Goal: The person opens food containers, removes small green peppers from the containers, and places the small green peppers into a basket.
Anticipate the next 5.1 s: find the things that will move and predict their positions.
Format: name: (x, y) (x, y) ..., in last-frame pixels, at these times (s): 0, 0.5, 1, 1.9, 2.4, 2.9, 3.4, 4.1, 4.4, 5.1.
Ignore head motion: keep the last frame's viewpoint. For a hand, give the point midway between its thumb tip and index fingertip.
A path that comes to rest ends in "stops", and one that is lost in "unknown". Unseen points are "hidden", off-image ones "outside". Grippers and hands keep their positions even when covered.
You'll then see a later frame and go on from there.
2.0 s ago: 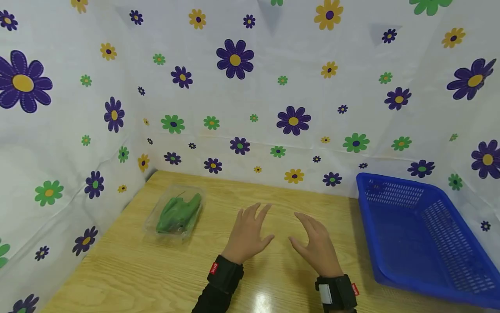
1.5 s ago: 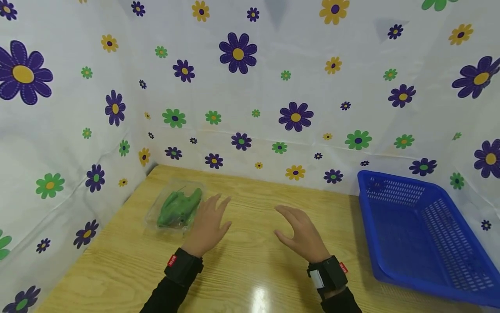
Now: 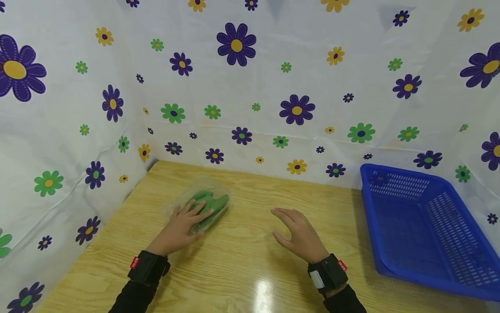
clear plastic clamshell container of peppers: (200, 208) (246, 217) (257, 219) (276, 228) (289, 235) stops
left hand: (204, 218) (235, 229) (239, 222) (251, 229) unknown
right hand: (263, 217) (265, 221) (265, 224) (284, 237) (296, 246) (290, 247) (255, 251) (253, 247) stops

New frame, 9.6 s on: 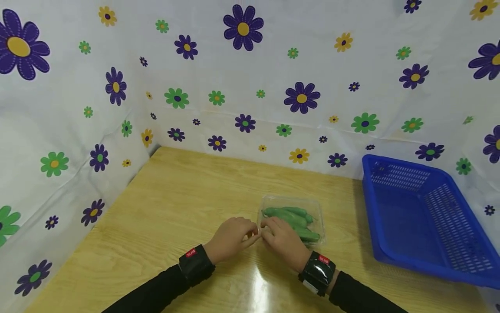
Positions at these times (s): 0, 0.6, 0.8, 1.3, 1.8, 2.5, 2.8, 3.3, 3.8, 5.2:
clear plastic clamshell container of peppers: (291, 220) (291, 220) (291, 221) (291, 221) (293, 224) (291, 223) (289, 224) (289, 224) (288, 222) (284, 213)
small green pepper: hidden hidden hidden hidden hidden hidden hidden (288, 225) (287, 222) (283, 214)
left hand: (250, 233) (252, 233) (252, 234) (253, 235) (254, 233) (251, 235) (245, 233) (268, 242) (266, 238) (257, 228)
right hand: (254, 230) (255, 231) (254, 231) (254, 229) (254, 228) (263, 233) (295, 240) (307, 246) (302, 244) (296, 236)

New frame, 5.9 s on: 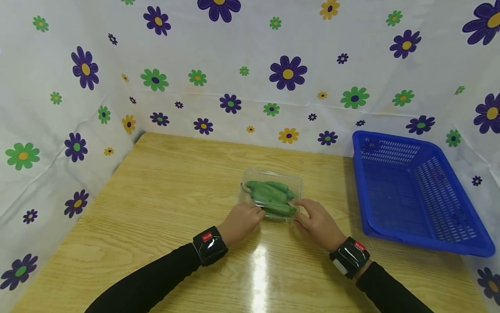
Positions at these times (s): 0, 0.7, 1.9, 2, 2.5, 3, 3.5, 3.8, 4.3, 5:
right hand: (284, 215) (285, 214) (286, 215) (286, 216) (287, 212) (288, 209) (298, 185) (291, 188) (282, 216) (279, 210)

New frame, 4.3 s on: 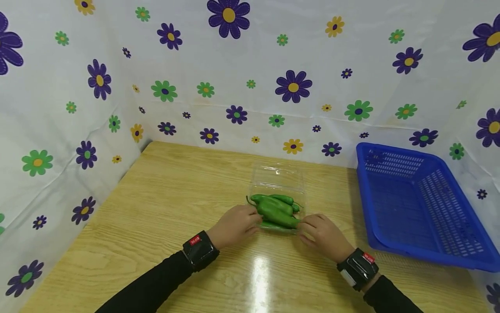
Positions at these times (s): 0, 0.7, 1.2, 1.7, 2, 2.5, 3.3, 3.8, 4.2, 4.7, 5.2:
small green pepper: (277, 215) (277, 215) (277, 216) (276, 217) (276, 217) (276, 216) (276, 215) (278, 213) (287, 210) (333, 186) (382, 155)
right hand: (287, 226) (284, 220) (265, 213) (260, 214) (260, 213) (263, 211) (264, 211) (266, 209) (275, 207) (318, 185) (362, 157)

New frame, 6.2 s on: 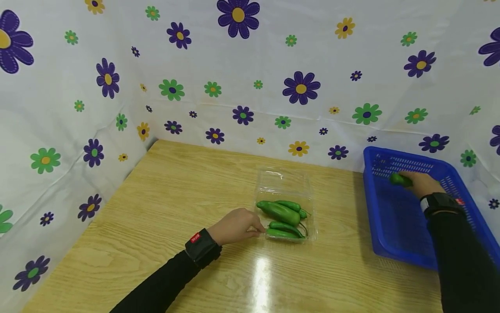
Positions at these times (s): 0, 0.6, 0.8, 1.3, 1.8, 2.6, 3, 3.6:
small green pepper: (402, 180) (392, 192) (391, 194) (390, 195) (392, 197) (402, 200) stops
right hand: (382, 180) (375, 192) (374, 194) (373, 194) (375, 197) (364, 170) (301, 178) (277, 201)

